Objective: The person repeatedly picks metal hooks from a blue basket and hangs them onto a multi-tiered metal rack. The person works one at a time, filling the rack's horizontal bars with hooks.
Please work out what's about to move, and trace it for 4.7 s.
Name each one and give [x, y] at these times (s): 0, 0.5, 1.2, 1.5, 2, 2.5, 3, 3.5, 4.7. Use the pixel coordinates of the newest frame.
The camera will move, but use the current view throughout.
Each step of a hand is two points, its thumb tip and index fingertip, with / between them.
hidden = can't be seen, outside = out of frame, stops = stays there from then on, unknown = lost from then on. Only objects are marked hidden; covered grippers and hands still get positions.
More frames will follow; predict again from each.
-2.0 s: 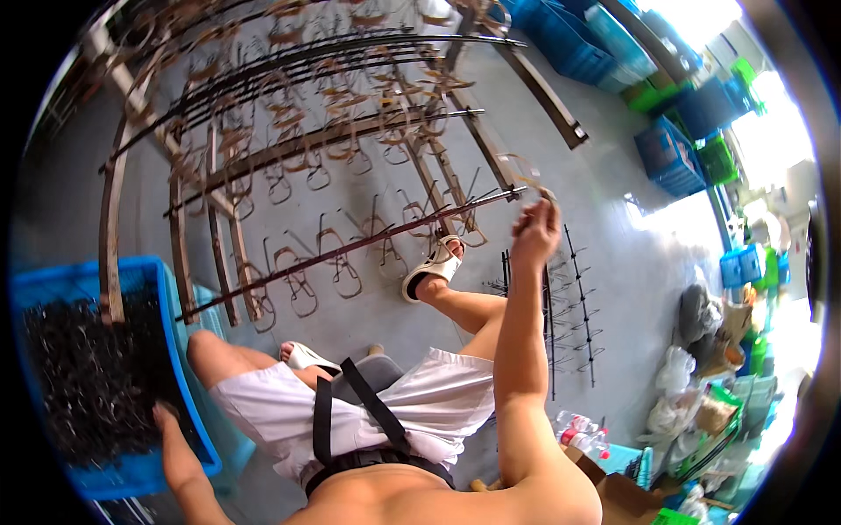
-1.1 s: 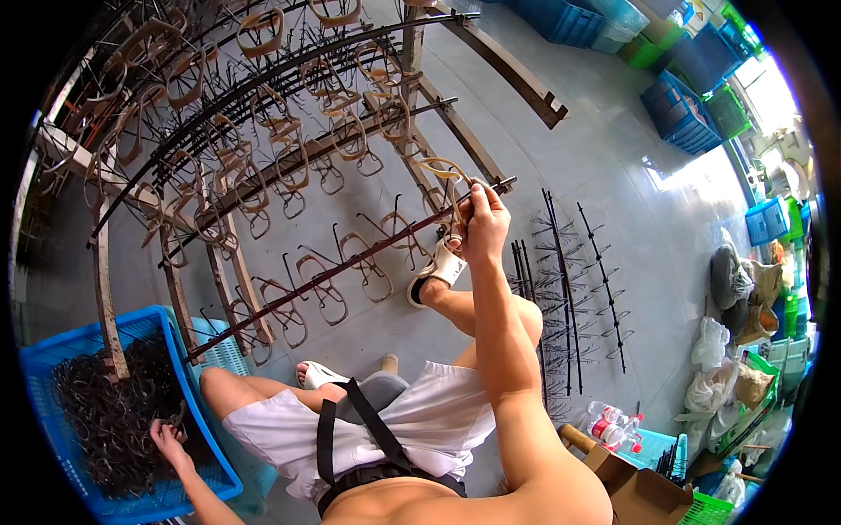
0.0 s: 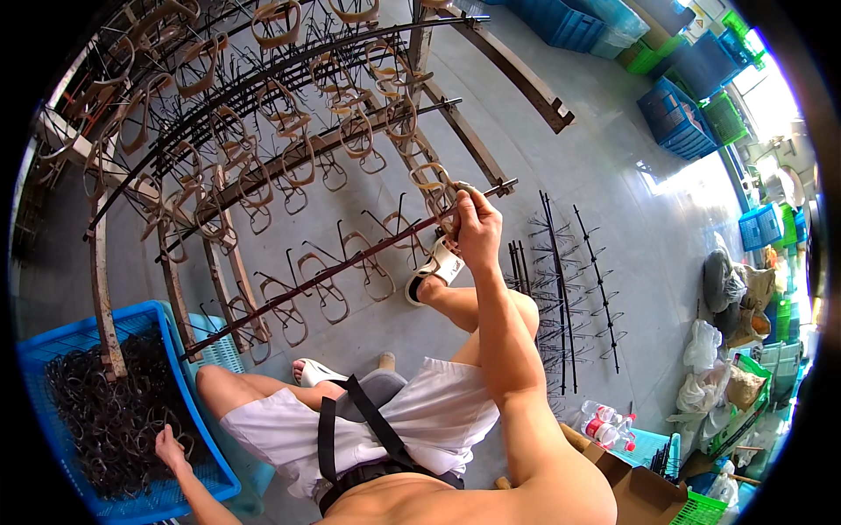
brown eyeglass frame: [435, 194] [443, 189] [447, 186] [454, 194] stops
brown eyeglass frame: hidden [155, 417] [206, 434] [353, 385] [423, 211] [396, 211] [393, 215] [381, 224] [392, 220]
brown eyeglass frame: hidden hidden hidden [317, 392] [295, 385] [321, 376] [326, 407] [331, 396] [342, 240]
left hand: [166, 425]/[167, 427] [139, 427]/[142, 420] [171, 451]/[174, 429] [299, 426]/[309, 409] [317, 435]/[316, 395] [293, 413]/[287, 381] [291, 402]/[290, 388] [289, 395]/[288, 381] [175, 408]/[169, 412]
right hand: [461, 194]/[452, 189] [470, 184]/[462, 183] [480, 176]/[483, 177] [372, 364]/[372, 307] [437, 213]/[428, 213] [424, 212]/[412, 207] [421, 220]/[408, 215] [406, 229]/[399, 233] [372, 235]/[360, 241]

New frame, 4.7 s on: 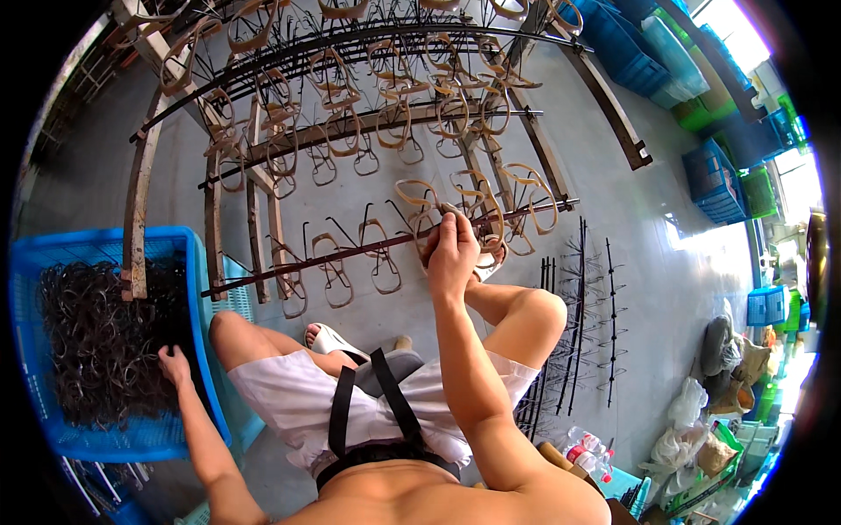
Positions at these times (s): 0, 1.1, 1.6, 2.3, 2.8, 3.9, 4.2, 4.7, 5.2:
brown eyeglass frame: hidden hidden [349, 225] [368, 223] [365, 227] [341, 228] [349, 233] [351, 243] [351, 243]
brown eyeglass frame: hidden hidden hidden hidden [173, 337] [214, 388] [230, 375] [268, 392] [248, 371]
brown eyeglass frame: hidden hidden hidden hidden hidden [193, 375] [215, 357] [255, 362] [245, 342]
left hand: [172, 347]/[164, 349] [152, 354]/[160, 357] [176, 314]/[171, 312] [150, 332]/[154, 334] [179, 358]/[177, 357] [175, 405]/[181, 397] [196, 392]/[201, 384] [234, 382]/[245, 376] [245, 383]/[253, 384]
right hand: [450, 215]/[436, 218] [422, 240]/[434, 228] [385, 265]/[375, 261] [392, 242]/[387, 239] [389, 240]/[379, 246] [360, 237]/[353, 237] [367, 238]/[363, 233] [364, 256]/[379, 236] [326, 336]/[297, 314]

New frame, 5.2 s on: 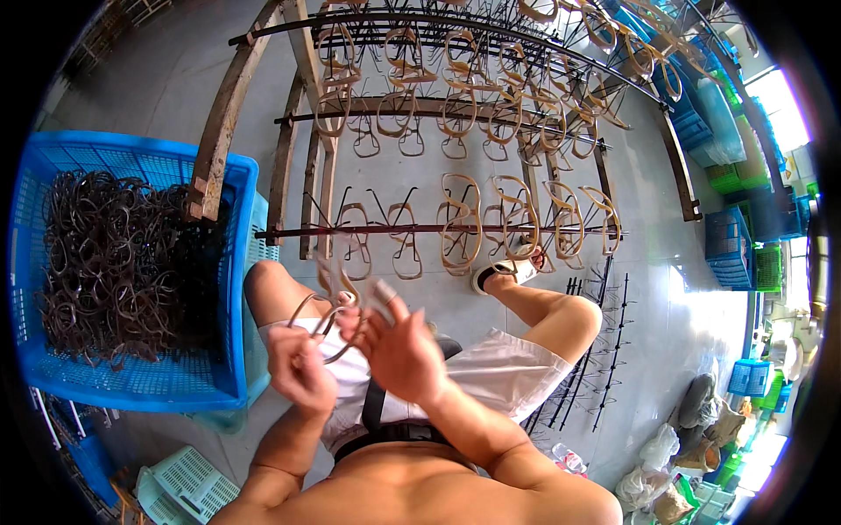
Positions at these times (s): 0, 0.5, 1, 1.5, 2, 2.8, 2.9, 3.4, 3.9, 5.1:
brown eyeglass frame: [335, 328] [420, 207] [401, 203] [401, 203] [372, 213] [389, 220] stops
brown eyeglass frame: [322, 295] [287, 309] [271, 300] [275, 287] [278, 296] [354, 329] [394, 359] [476, 258] [484, 257] [337, 239]
left hand: [314, 340]/[318, 343] [277, 318]/[268, 296] [233, 313]/[248, 324] [234, 302]/[253, 312] [240, 304]/[257, 313] [303, 331]/[310, 321] [350, 332]/[362, 323] [449, 242]/[440, 227] [442, 233]/[444, 232] [337, 296]/[344, 278]
right hand: [419, 304]/[381, 277] [431, 224]/[426, 223] [426, 213]/[411, 227] [429, 211]/[416, 225] [393, 223]/[383, 240] [431, 264]/[419, 261] [460, 264]/[454, 257] [474, 228]/[459, 240] [469, 230]/[454, 247] [368, 270]/[368, 247]

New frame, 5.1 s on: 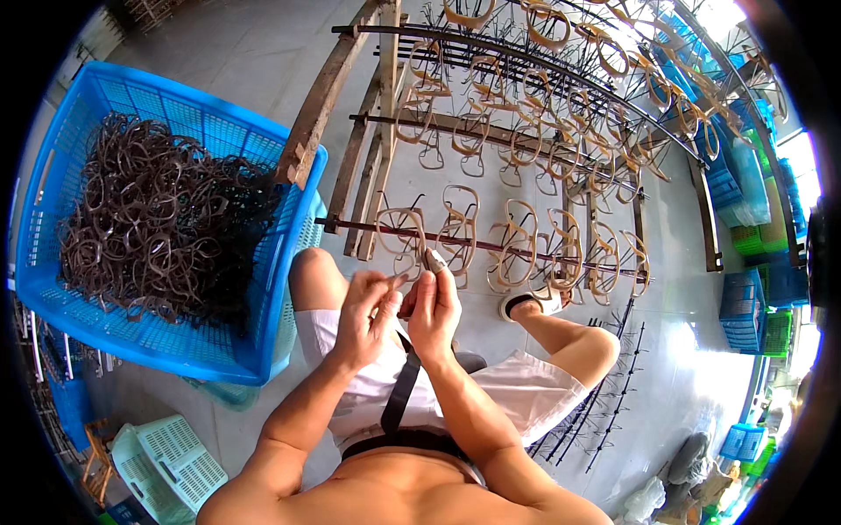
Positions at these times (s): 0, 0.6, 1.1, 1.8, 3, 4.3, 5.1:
brown eyeglass frame: [401, 239] [403, 220] [413, 219] [398, 215] [407, 214] [408, 212] [392, 216]
left hand: [392, 292]/[400, 278] [398, 229]/[393, 225] [394, 232]/[390, 237] [374, 232]/[377, 239] [401, 193]/[388, 204] [399, 195]/[388, 201] [376, 196]/[384, 206]
right hand: [425, 274]/[427, 253] [426, 227]/[426, 226] [427, 232]/[422, 226] [402, 241]/[410, 225] [401, 239]/[396, 239] [403, 240]/[418, 224] [398, 241]/[406, 223]

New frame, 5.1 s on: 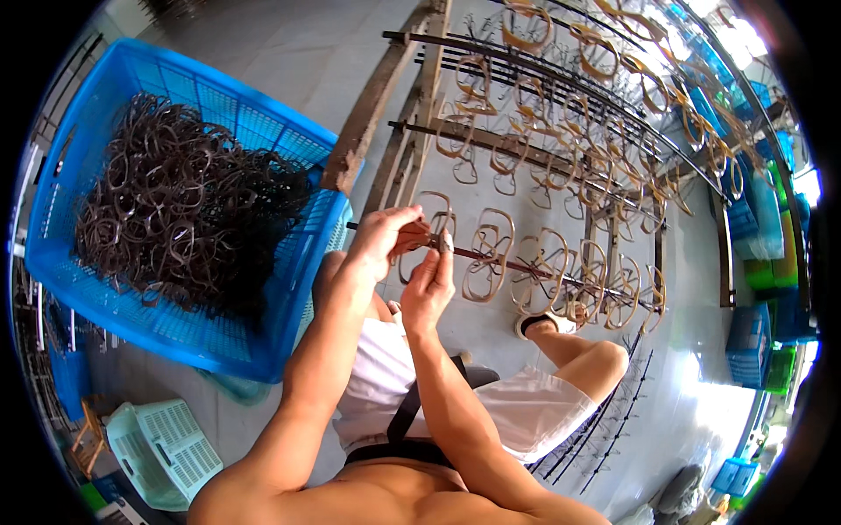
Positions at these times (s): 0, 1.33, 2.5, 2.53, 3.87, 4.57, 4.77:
left hand: [417, 208]/[422, 218] [395, 241]/[398, 219] unknown
right hand: [433, 254]/[442, 237] [654, 360]/[662, 350] unknown

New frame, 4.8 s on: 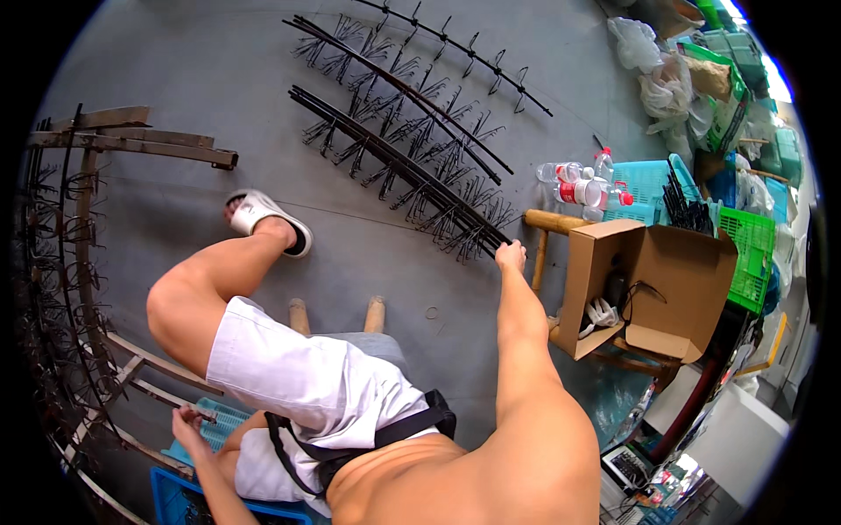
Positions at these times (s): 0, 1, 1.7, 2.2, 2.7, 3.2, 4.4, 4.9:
dark rod with hooks: [401, 164] [406, 181] [431, 195] [225, 219] [160, 342] [180, 310] [158, 455] [158, 455]
left hand: [172, 408]/[185, 409] [144, 387]/[149, 377] [176, 432]/[176, 409] [67, 326]/[84, 286] [177, 447]/[178, 440] [226, 492]/[226, 487] [250, 512]/[253, 501] outside
right hand: [504, 243]/[515, 241] [486, 261]/[501, 266] [505, 266]/[521, 272] [732, 233]/[738, 227] [153, 152]/[145, 135] [163, 155]/[162, 140] [244, 502]/[237, 498] [240, 506]/[202, 516]

